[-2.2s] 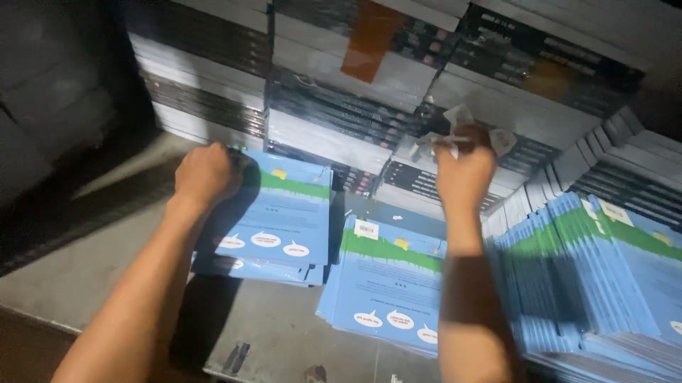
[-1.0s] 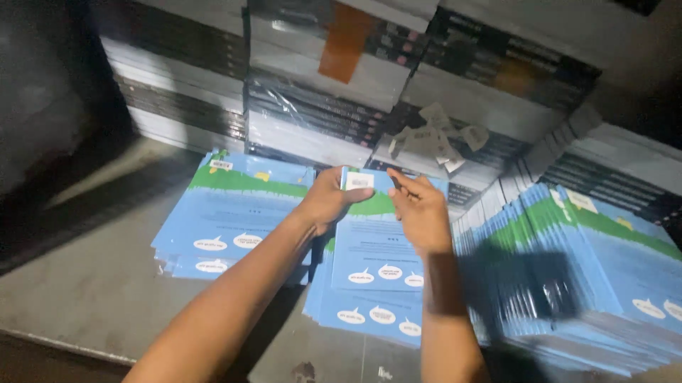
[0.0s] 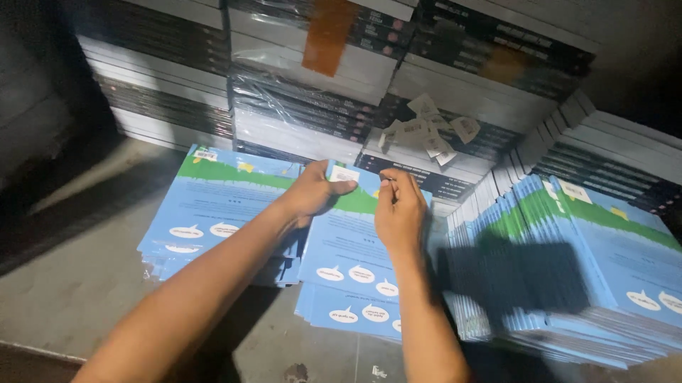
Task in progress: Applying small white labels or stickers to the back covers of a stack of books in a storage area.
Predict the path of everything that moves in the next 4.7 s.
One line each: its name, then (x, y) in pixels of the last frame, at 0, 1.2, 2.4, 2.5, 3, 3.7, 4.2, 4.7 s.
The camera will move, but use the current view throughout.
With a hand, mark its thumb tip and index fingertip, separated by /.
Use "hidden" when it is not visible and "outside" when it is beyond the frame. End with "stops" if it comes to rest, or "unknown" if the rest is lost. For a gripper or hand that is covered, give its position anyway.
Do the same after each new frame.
blue book with green stripe: (360, 232) (383, 241) stops
white barcode sticker: (344, 176) (364, 190) stops
small thin metal blade: (389, 183) (391, 195) (389, 198) (391, 199) (387, 196) (383, 194) stops
left hand: (353, 183)/(351, 177) (380, 191)/(376, 189) (381, 205)/(375, 193) (381, 201)/(375, 190) (380, 207)/(374, 193) stops
right hand: (389, 182)/(382, 175) (382, 184)/(382, 183) (377, 185)/(376, 185) (371, 188)/(377, 180) (376, 186)/(375, 184) stops

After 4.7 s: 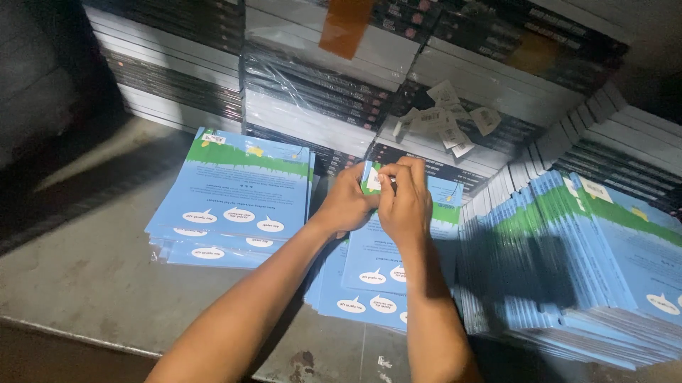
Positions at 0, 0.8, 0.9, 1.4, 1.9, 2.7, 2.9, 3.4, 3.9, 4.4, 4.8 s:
blue book with green stripe: (393, 230) (393, 230) (393, 230) (394, 229) (393, 230) (401, 216) (400, 214) (397, 209) (397, 210) (395, 212) (379, 239)
left hand: (390, 198)/(384, 187) (387, 197)/(385, 186) (389, 195)/(385, 187) (394, 198)/(384, 188) (391, 195)/(387, 182) (386, 191)/(380, 163) (384, 189)/(379, 162) (381, 185)/(376, 160) (381, 185)/(375, 161) (380, 188)/(378, 165) (373, 204)/(380, 183)
right hand: (385, 174)/(382, 173) (390, 172)/(397, 153) (378, 174)/(380, 155) (383, 170)/(377, 173) (380, 177)/(374, 173) (394, 171)/(390, 168) (392, 173)/(390, 170) (385, 173)/(387, 166) (382, 176)/(389, 162) (399, 175)/(397, 157) (388, 201)/(378, 190)

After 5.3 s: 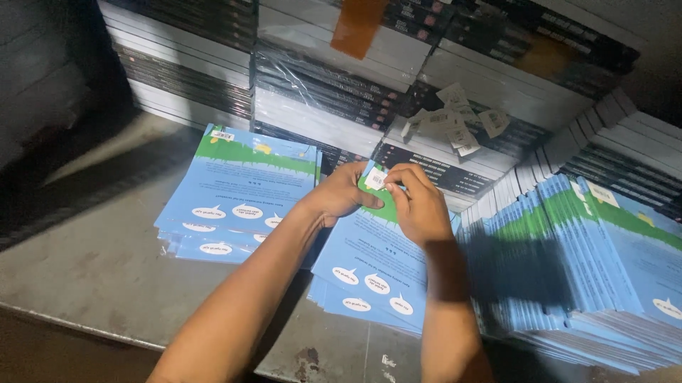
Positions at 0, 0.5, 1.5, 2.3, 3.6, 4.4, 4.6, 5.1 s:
left hand: (381, 202)/(386, 182) (374, 205)/(382, 185) (375, 207)/(383, 186) (373, 215)/(385, 188) stops
right hand: (391, 185)/(387, 183) (385, 191)/(377, 186) (381, 184)/(378, 184) (382, 182)/(379, 181) (380, 178)/(380, 179) (375, 188)/(381, 182) (384, 185)/(384, 185) (387, 181)/(386, 182)

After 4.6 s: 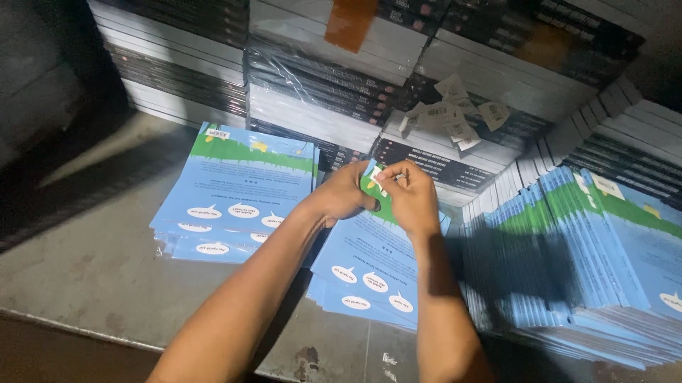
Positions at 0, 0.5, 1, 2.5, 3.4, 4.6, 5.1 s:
blue book with green stripe: (383, 238) (382, 237) (383, 238) (383, 238) (382, 238) (347, 213) (241, 195)
white barcode sticker: (379, 178) (380, 178) (385, 178) (386, 183) (386, 185) (434, 121) (446, 86)
left hand: (368, 211)/(385, 183) (371, 210)/(386, 182) (370, 209)/(388, 182) (373, 205)/(386, 184) (375, 205)/(387, 180) (333, 149)/(336, 142) (226, 139)/(215, 131)
right hand: (382, 180)/(382, 180) (384, 176)/(384, 178) (383, 178)/(386, 182) (390, 180)/(383, 177) (401, 178)/(404, 178) (435, 118)/(435, 116) (437, 125)/(444, 132)

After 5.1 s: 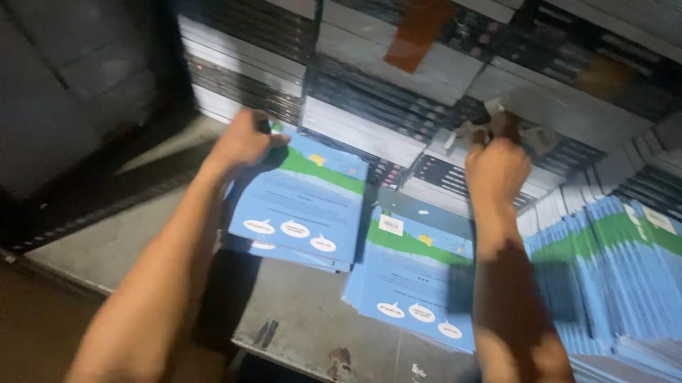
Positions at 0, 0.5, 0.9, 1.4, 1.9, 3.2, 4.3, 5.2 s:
blue book with green stripe: (421, 282) (421, 282) (421, 282) (455, 237) (447, 237) (455, 248) stops
small thin metal blade: hidden hidden (445, 193) (452, 191) (453, 194) (451, 206) stops
left hand: (286, 145)/(275, 137) (357, 166)/(351, 162) (396, 250)/(394, 213) (429, 192)/(430, 189) (421, 188)/(424, 187) (439, 206)/(435, 192) (437, 219)/(433, 195) (433, 215)/(429, 192)
right hand: (483, 148)/(490, 155) (460, 150)/(476, 147) (453, 199)/(436, 191) (457, 196)/(453, 183) (459, 198)/(453, 189) (446, 194)/(446, 193) (441, 196)/(441, 198) (435, 195)/(435, 191)

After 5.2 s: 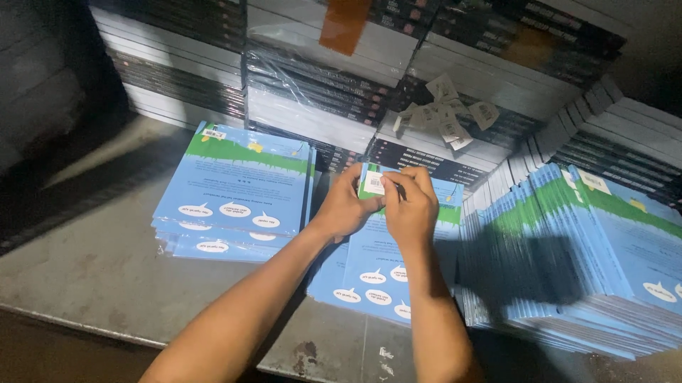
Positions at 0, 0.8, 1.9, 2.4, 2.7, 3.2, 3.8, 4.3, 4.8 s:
right hand: (385, 178)/(386, 174) (385, 178)/(386, 177) (379, 177)/(377, 173) (384, 177)/(383, 174) (382, 180)/(378, 176) (383, 182)/(395, 147) (381, 186)/(378, 176) (381, 191)/(376, 190) (388, 192)/(378, 195)

